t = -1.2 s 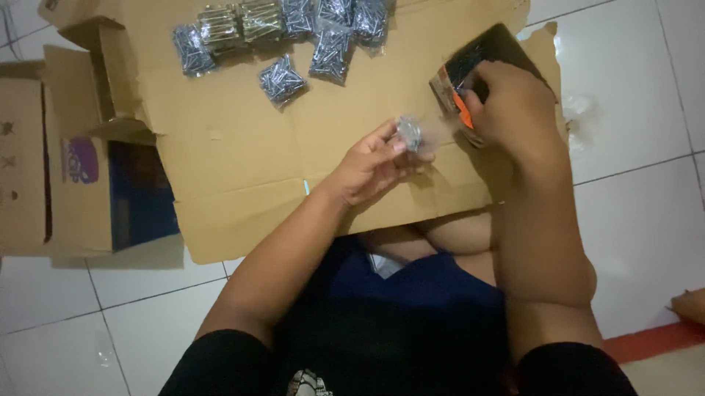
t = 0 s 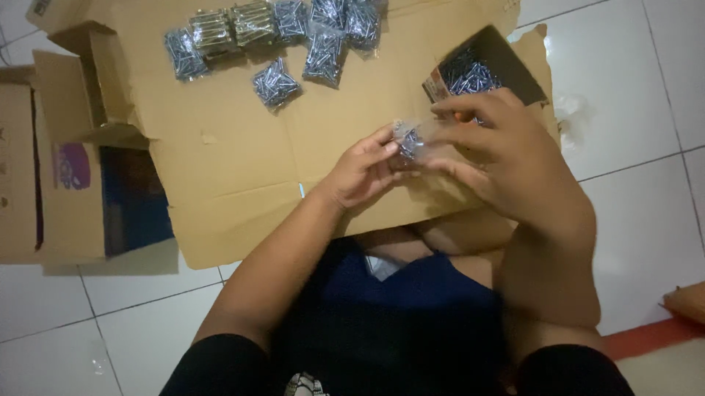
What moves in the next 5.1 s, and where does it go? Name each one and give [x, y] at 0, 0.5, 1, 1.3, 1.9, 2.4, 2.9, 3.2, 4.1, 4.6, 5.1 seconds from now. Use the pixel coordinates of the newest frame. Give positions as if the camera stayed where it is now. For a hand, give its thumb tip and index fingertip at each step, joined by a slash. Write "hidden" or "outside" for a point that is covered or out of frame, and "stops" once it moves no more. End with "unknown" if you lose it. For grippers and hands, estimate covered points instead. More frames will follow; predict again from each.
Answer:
small clear plastic bag of nails: [410, 142] [416, 143] [409, 151] [407, 154] [405, 164] [400, 144] [395, 140] [396, 137] [399, 141] stops
left hand: [398, 146]/[416, 126] [387, 124]/[419, 127] [419, 182]/[424, 146] [427, 167]/[425, 155] [410, 182]/[420, 169] [418, 158]/[416, 132] [412, 150]/[414, 122] [409, 149]/[412, 123] [414, 151]/[418, 131] [416, 154]/[418, 134] [408, 155]/[414, 129]
right hand: [437, 157]/[435, 139] [428, 145]/[431, 132] [429, 162]/[430, 143] [418, 165]/[425, 151] [425, 184]/[421, 171] [459, 105]/[458, 83] [459, 100]/[456, 91] [458, 100]/[446, 86] [414, 161]/[414, 145] [422, 148]/[430, 138] [414, 162]/[413, 147]

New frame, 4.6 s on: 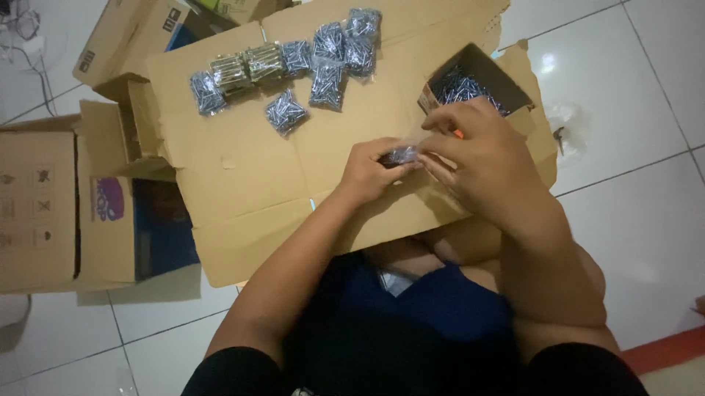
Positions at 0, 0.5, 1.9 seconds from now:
right hand: [416, 156]/[423, 146] [410, 170]/[408, 155] [423, 171]/[422, 164]

